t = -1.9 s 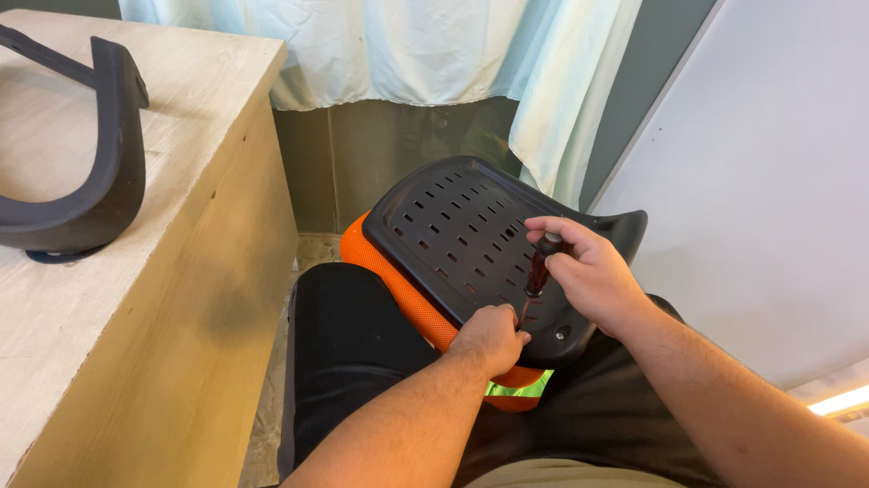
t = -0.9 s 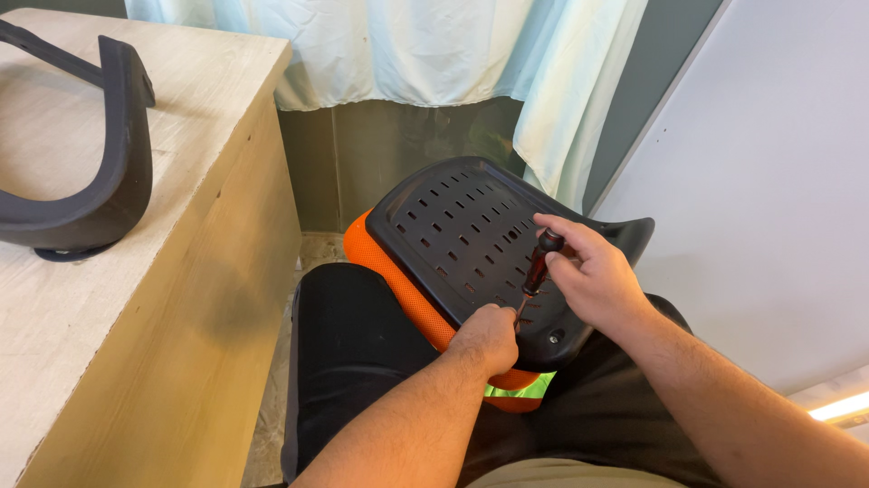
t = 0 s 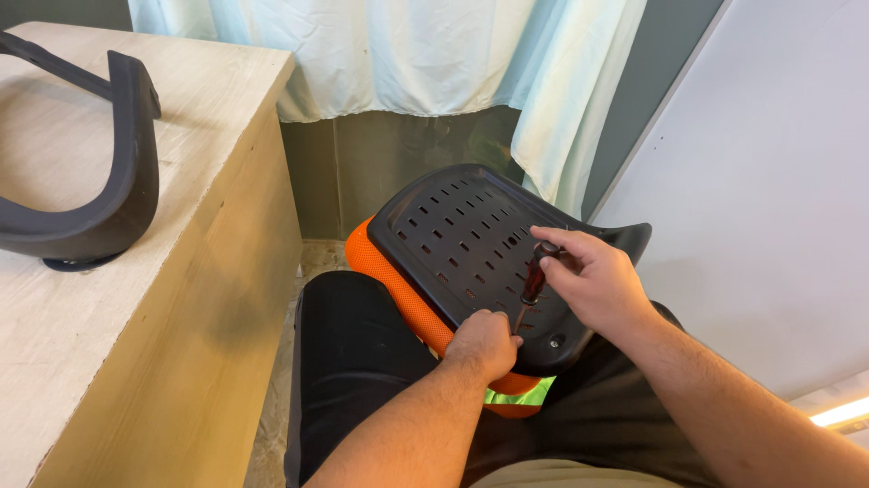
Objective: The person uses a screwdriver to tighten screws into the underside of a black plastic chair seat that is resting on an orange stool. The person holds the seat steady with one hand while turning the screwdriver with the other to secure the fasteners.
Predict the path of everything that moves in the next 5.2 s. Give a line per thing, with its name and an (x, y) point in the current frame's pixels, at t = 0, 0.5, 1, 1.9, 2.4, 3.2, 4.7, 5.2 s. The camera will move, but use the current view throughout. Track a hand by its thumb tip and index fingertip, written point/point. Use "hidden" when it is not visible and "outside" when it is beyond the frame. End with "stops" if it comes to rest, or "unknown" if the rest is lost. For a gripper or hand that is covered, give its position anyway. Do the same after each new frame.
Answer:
left hand: (519, 341)/(502, 334) (507, 344)/(512, 341) (516, 341)/(502, 334) (544, 301)/(534, 282) stops
right hand: (547, 264)/(537, 236) (549, 261)/(539, 242) (558, 254)/(539, 230) (548, 261)/(532, 243) (559, 250)/(549, 245) stops

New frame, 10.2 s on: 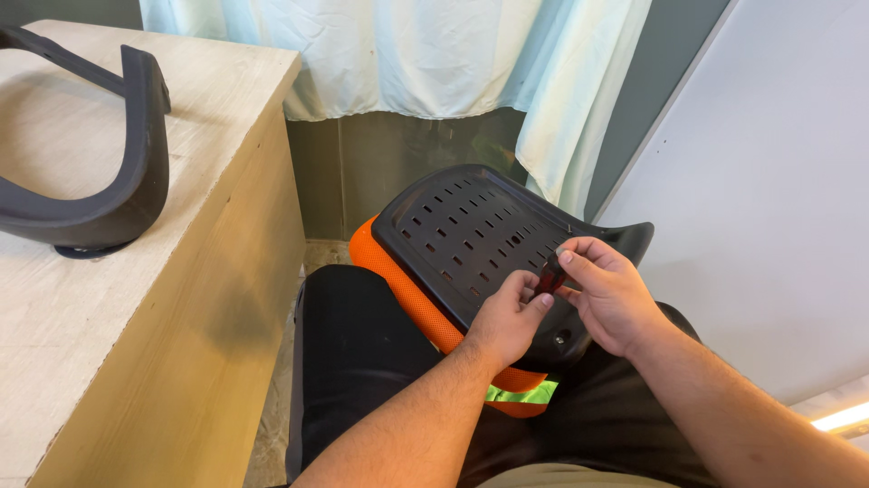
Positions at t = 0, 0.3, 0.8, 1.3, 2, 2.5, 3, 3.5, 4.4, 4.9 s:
right hand: (565, 246)/(557, 247) (561, 252)/(556, 247) (565, 254)/(552, 244) (570, 256)/(551, 246) (561, 258)/(550, 247) (571, 259)/(549, 240) (559, 255)/(555, 244) (565, 260)/(546, 247) (569, 261)/(547, 244) (552, 262)/(546, 247)

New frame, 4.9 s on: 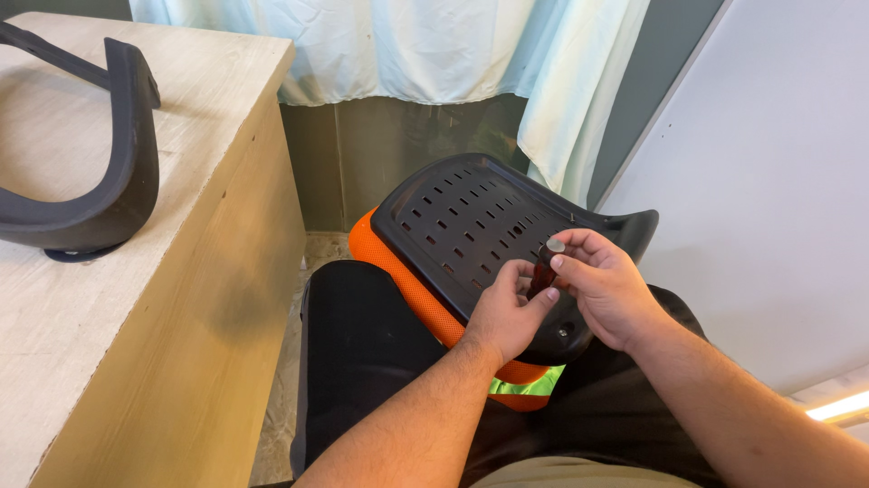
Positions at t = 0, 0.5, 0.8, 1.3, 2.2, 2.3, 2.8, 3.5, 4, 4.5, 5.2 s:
red-handled screwdriver: (542, 277) (546, 269) (548, 269) (546, 273) (546, 281) (549, 281) (547, 281) (545, 280) (555, 281) (562, 276) (562, 281)
left hand: (552, 292)/(538, 278) (546, 286)/(544, 277) (545, 290)/(546, 277) (552, 292)/(542, 279) (537, 310)/(541, 285) (524, 327)/(529, 311) (527, 328)/(514, 328) (530, 321)/(518, 332) (495, 338)/(495, 308) (503, 318)/(504, 306) (509, 307)/(506, 303)
right hand: (554, 254)/(548, 239) (572, 258)/(552, 239) (574, 256)/(555, 235) (559, 247)/(553, 237) (556, 261)/(546, 249) (556, 257)/(549, 247) (553, 265)/(549, 245) (550, 270)/(550, 232) (564, 276)/(571, 251) (571, 264)/(582, 242) (571, 277)/(581, 262)

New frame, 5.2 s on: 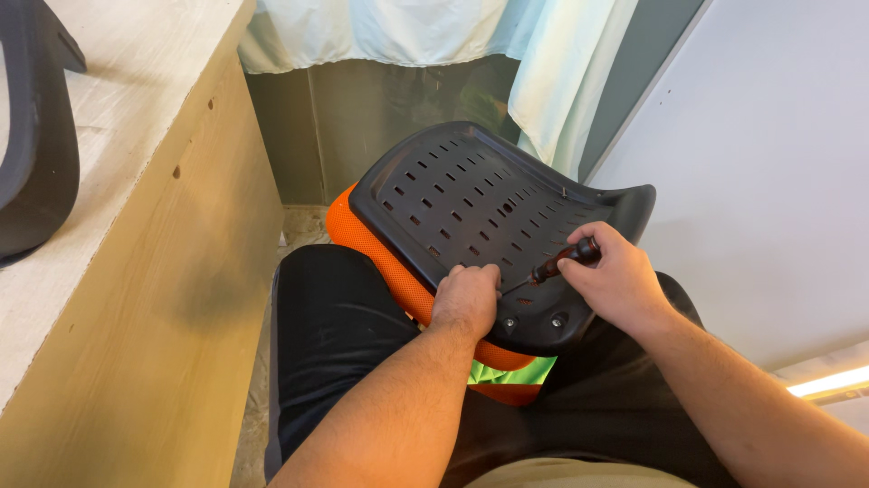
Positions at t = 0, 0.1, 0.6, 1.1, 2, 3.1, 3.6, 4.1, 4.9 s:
red-handled screwdriver: (553, 267) (550, 268) (547, 272) (548, 270) (535, 258) (530, 250) (531, 237) (533, 239) (502, 248)
black perforated plastic chair seat: (483, 224) (482, 224) (481, 228) (482, 228) (470, 222) (461, 220) (457, 208) (457, 203) (465, 212)
orange padded stool: (394, 275) (394, 275) (394, 275) (393, 279) (374, 278) (438, 298) (491, 305) (472, 305) (368, 262)
left hand: (496, 293)/(493, 289) (494, 294)/(496, 281) (488, 316)/(492, 290) (503, 320)/(490, 301) (474, 252)/(463, 261) (511, 292)/(500, 276) (456, 286)/(464, 254) (426, 253)/(414, 237) (458, 248)/(366, 228)
right hand: (562, 263)/(573, 246) (561, 265)/(571, 247) (557, 269)/(567, 250) (558, 265)/(568, 245) (547, 252)/(558, 230) (541, 251)/(551, 231) (549, 241)/(561, 224) (547, 242)/(555, 225) (519, 249)/(519, 234)

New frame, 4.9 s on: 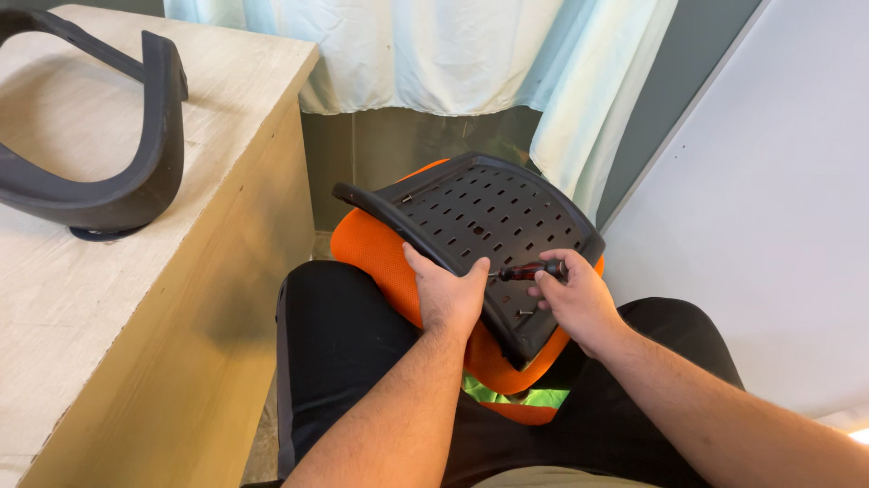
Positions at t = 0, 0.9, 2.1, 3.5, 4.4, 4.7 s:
red-handled screwdriver: (523, 271) (529, 275) (510, 268) (557, 285) (575, 276) (575, 275)
left hand: (483, 266)/(401, 246) (508, 305)/(508, 280) (509, 276)/(503, 260) (523, 331)/(515, 316) (507, 335)/(508, 339) (524, 329)/(524, 331)
right hand: (538, 271)/(538, 259) (543, 278)/(547, 259) (512, 340)/(508, 331) (571, 277)/(563, 271) (566, 278)/(592, 239) (563, 282)/(587, 239)

